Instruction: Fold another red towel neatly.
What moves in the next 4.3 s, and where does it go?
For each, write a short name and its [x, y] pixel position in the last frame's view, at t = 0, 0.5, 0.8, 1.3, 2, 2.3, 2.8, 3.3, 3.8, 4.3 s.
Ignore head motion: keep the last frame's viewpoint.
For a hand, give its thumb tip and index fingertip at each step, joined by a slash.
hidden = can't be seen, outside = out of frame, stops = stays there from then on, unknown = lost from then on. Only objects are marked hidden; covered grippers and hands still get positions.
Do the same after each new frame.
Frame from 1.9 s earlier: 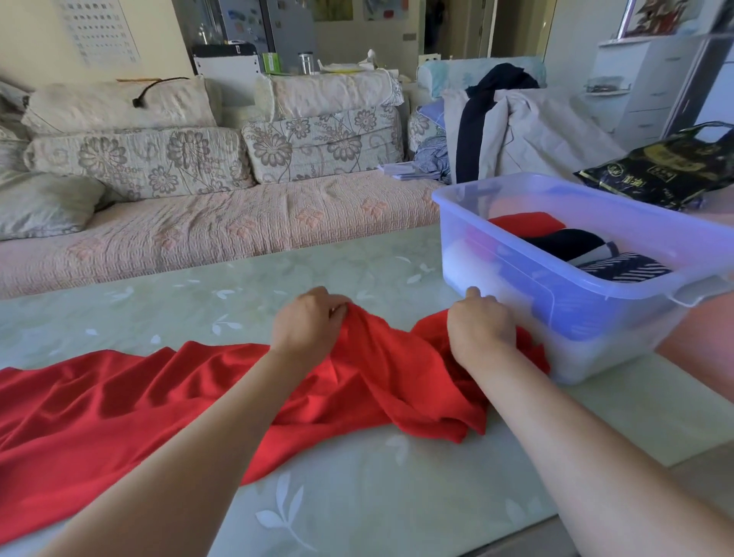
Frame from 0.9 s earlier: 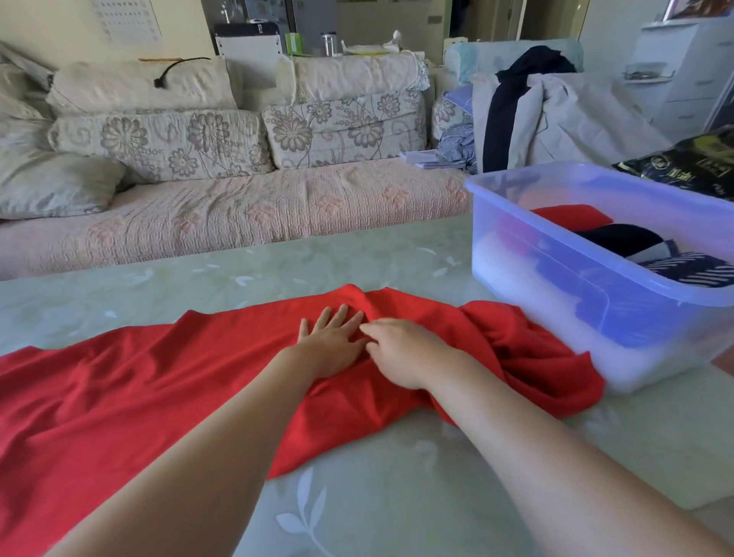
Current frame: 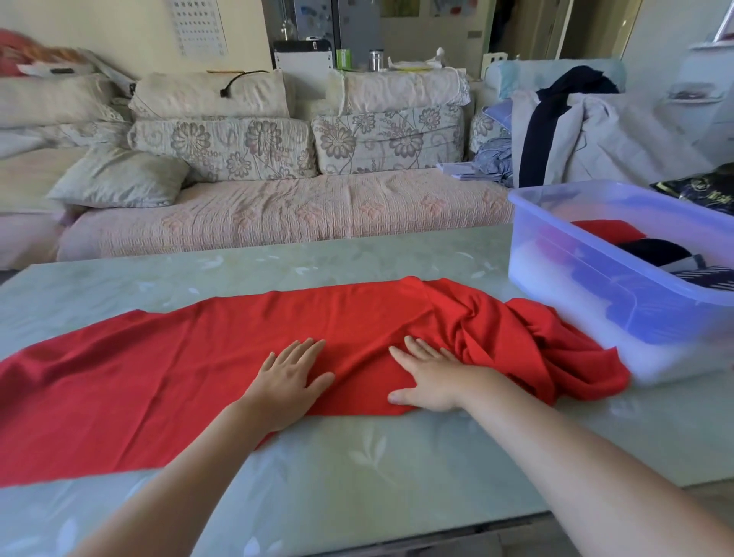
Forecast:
red fringed towel: [275, 333] [264, 353] [284, 358] [286, 353] [299, 340] [249, 334] [151, 420] [171, 403] [188, 404] [130, 394]
left hand: [333, 374]/[323, 339] [361, 402]/[359, 380] [396, 405]/[396, 409] [360, 396]/[352, 358] [172, 371]/[162, 349] [93, 397]/[75, 368] outside outside outside outside
right hand: [390, 394]/[391, 342] [416, 420]/[397, 383] [441, 409]/[444, 410] [387, 383]/[393, 340] [210, 372]/[220, 342] [99, 371]/[114, 352] [60, 341]/[50, 340] [84, 394]/[92, 387] [83, 384]/[84, 376] [24, 297]/[23, 302]

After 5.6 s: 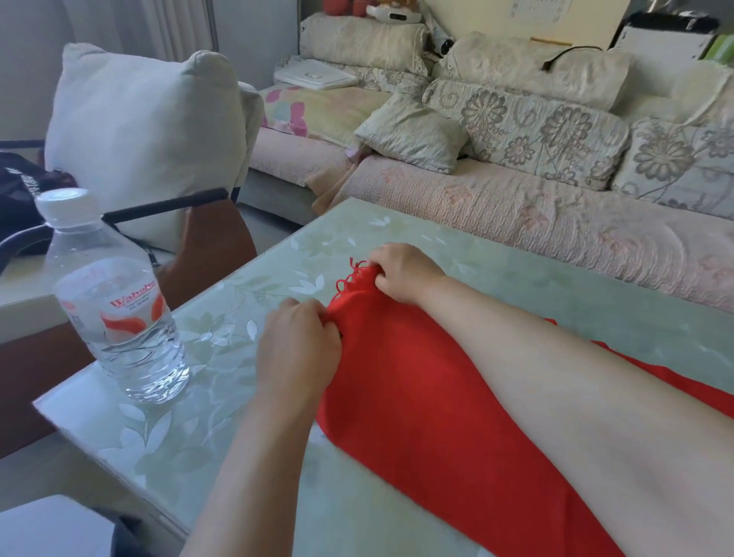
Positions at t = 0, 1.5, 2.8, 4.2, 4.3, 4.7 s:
red fringed towel: [482, 431] outside outside outside outside outside
left hand: [321, 319]/[326, 321] outside [678, 501]/[700, 509] [631, 410]/[591, 356] [609, 413]/[576, 359] [576, 456]/[567, 432]
right hand: [383, 275]/[375, 270] outside outside outside outside/[727, 397] [579, 359]/[535, 339]

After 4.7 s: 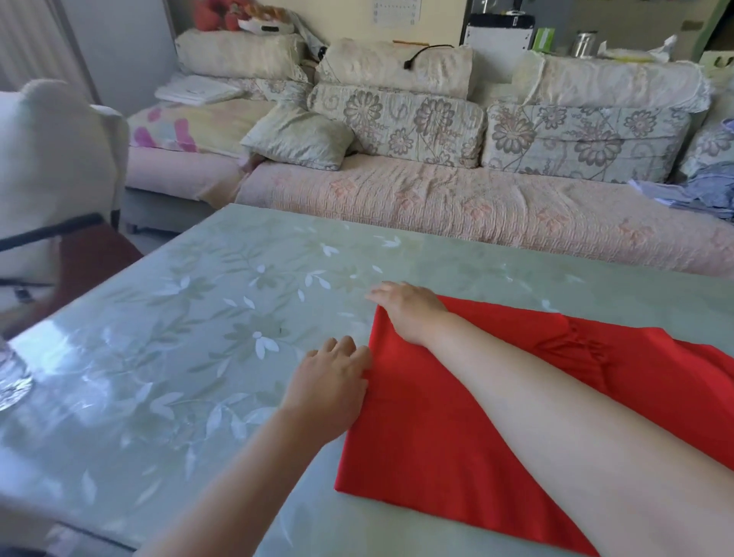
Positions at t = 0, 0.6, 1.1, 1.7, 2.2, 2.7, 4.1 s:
red fringed towel: [482, 431] [464, 412] [376, 373] [341, 377] [389, 376] [452, 342] [497, 335]
left hand: [371, 371]/[371, 357] [347, 356]/[349, 359] [242, 333]/[262, 328] [257, 332]/[253, 306] [317, 327]/[313, 304] [519, 426]/[518, 403] [684, 300]/[693, 262]
right hand: [394, 302]/[366, 294] [394, 286]/[385, 290] [307, 267]/[307, 263] [268, 284]/[280, 266] [331, 312]/[336, 287] [570, 421]/[564, 397] outside

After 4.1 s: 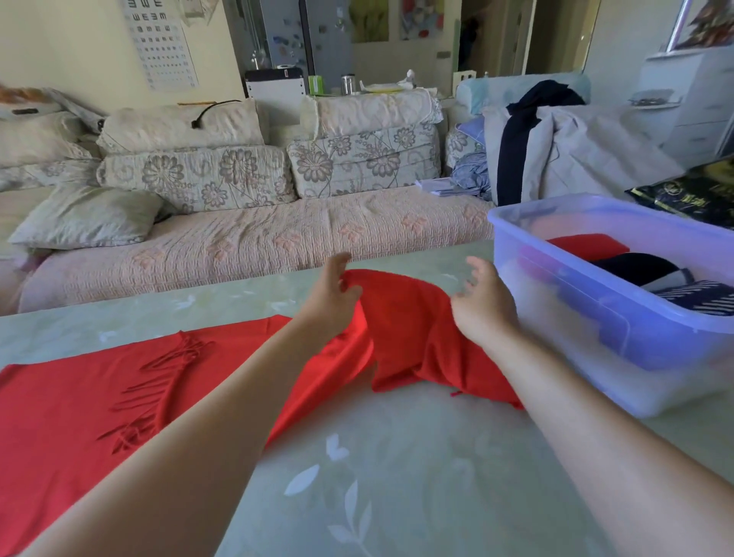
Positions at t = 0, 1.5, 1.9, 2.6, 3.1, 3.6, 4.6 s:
red fringed towel: [212, 373] [253, 379] [254, 397] [264, 394] [300, 372] [280, 387] [226, 404]
left hand: [352, 289]/[353, 260] [371, 371]/[376, 357] [403, 404]/[404, 413] [363, 343]/[368, 330] [401, 332]/[390, 310] [370, 359]/[363, 340] [198, 416]/[201, 393]
right hand: [457, 297]/[464, 264] [408, 341]/[394, 345] [457, 392]/[466, 398] [382, 332]/[390, 309] [410, 321]/[417, 298] [403, 338]/[402, 308] [240, 415]/[246, 387]

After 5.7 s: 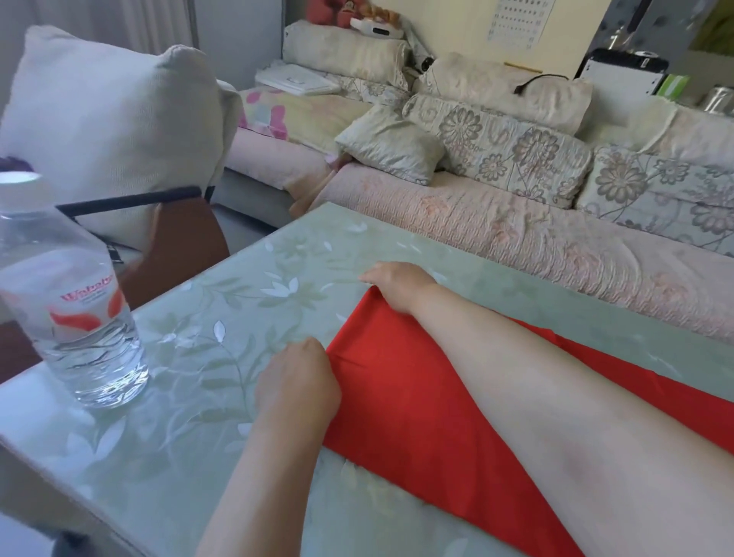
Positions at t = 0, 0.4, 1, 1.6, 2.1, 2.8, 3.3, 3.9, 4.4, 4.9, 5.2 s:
red fringed towel: [447, 419] [586, 462] outside outside outside outside outside outside [731, 550] outside outside
left hand: [313, 368]/[315, 353] [443, 352]/[447, 345] outside outside [685, 549]/[657, 473] outside/[679, 542] outside [613, 382]/[615, 365] [577, 376]/[564, 345] [632, 443]/[597, 386] [569, 432]/[529, 368]
right hand: [387, 284]/[368, 284] [484, 285]/[468, 287] outside outside outside outside outside outside outside/[715, 397] [676, 439]/[664, 398] [616, 461]/[604, 411]

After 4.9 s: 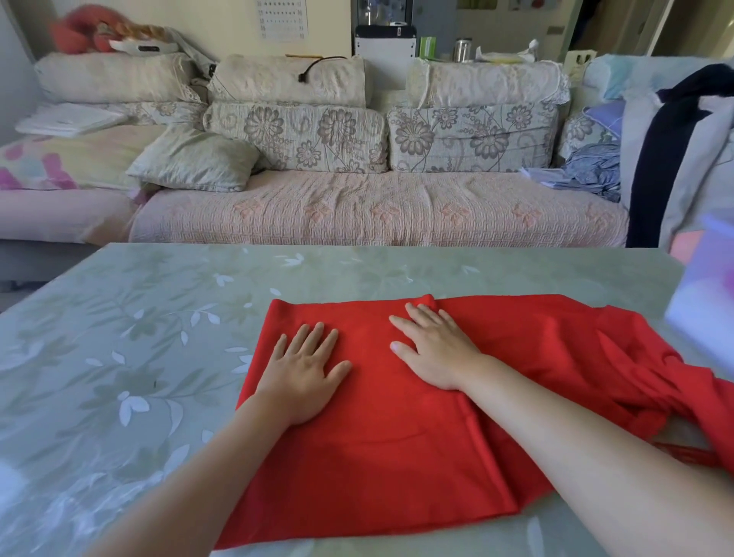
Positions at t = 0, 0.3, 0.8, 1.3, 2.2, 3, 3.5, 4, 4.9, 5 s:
red fringed towel: [447, 408] [402, 425] [391, 403] [385, 425] [364, 426] [401, 421] [428, 420] [430, 421] [406, 434] [406, 426]
left hand: [349, 361]/[336, 325] [270, 378]/[273, 334] [227, 427]/[228, 410] [194, 491]/[206, 407] [540, 453]/[541, 418] [577, 437]/[569, 425] [641, 472]/[612, 479] [667, 479]/[634, 412] [590, 521]/[570, 444] [595, 478]/[565, 418]
right hand: [393, 341]/[392, 312] [341, 381]/[340, 343] [317, 445]/[300, 436] [267, 533]/[255, 462] [661, 447]/[655, 426] [640, 426]/[651, 404] [721, 320]/[712, 289] [691, 467]/[672, 457] [609, 432]/[577, 398] [590, 402]/[569, 361]

